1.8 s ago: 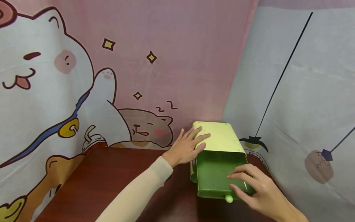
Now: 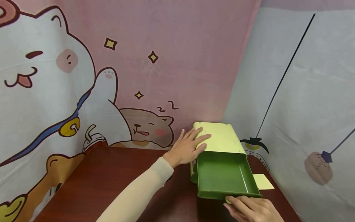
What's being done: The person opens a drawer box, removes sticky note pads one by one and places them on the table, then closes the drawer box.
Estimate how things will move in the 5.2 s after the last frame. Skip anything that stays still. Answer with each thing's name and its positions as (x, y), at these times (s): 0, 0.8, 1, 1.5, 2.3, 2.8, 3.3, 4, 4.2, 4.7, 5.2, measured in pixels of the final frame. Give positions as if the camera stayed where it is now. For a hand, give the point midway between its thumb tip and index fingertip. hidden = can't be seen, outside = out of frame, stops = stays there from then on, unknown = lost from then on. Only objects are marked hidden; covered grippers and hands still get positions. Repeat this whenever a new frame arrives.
green plastic drawer with round knob: (226, 177) (226, 175) (226, 174) (225, 170) (223, 165) (222, 162) (221, 159) stops
right hand: (232, 208) (232, 201) (232, 198) (230, 189) (228, 179) (226, 170) (223, 164) (224, 162) (223, 161) (225, 162) (224, 174)

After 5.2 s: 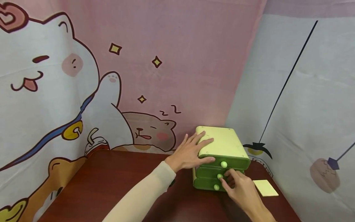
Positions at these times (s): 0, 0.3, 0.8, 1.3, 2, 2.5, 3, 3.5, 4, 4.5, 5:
green plastic drawer with round knob: (219, 173) (218, 173) (218, 173) (218, 173) (219, 175) (221, 177) (222, 178) (222, 178) (223, 180) (224, 181) (223, 183)
right hand: (227, 179) (224, 180) (222, 180) (222, 180) (223, 183) (224, 186) (223, 187) (225, 189) (227, 195) (227, 198) (228, 202)

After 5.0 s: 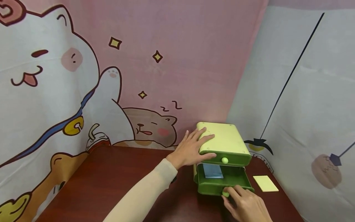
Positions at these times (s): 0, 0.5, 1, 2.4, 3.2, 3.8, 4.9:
green plastic drawer with round knob: (224, 179) (224, 181) (226, 184) (225, 188) (225, 191) stops
right hand: (228, 197) (228, 201) (231, 206) (230, 215) (232, 214) (227, 203) (220, 178)

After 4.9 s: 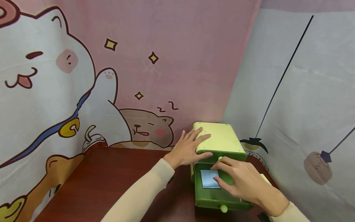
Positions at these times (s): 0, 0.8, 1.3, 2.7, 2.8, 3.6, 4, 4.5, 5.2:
blue sticky note pad: (210, 179) (210, 179) (210, 179) (209, 184) (208, 184) (210, 187) (210, 187) (210, 184) (211, 181)
right hand: (217, 177) (211, 178) (210, 185) (211, 188) (211, 188) (211, 191) (212, 191) (211, 190) (211, 186)

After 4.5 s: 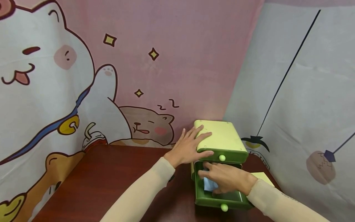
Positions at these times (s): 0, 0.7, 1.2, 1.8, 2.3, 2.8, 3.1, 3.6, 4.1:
blue sticky note pad: (211, 184) (212, 181) (214, 178) (215, 175) (219, 175) (225, 175) (228, 176) (234, 175) (240, 176)
right hand: (211, 188) (212, 185) (213, 183) (212, 180) (214, 179) (223, 180) (226, 180) (231, 179) (238, 179)

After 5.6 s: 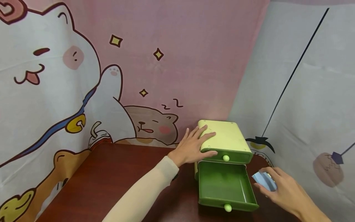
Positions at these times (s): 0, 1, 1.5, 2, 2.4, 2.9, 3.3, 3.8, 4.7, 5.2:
blue sticky note pad: (265, 181) (274, 191) (274, 194) stops
right hand: (262, 180) (275, 194) (276, 198) (275, 199) (276, 199) (274, 195) (274, 191) (271, 185) (265, 181) (258, 184)

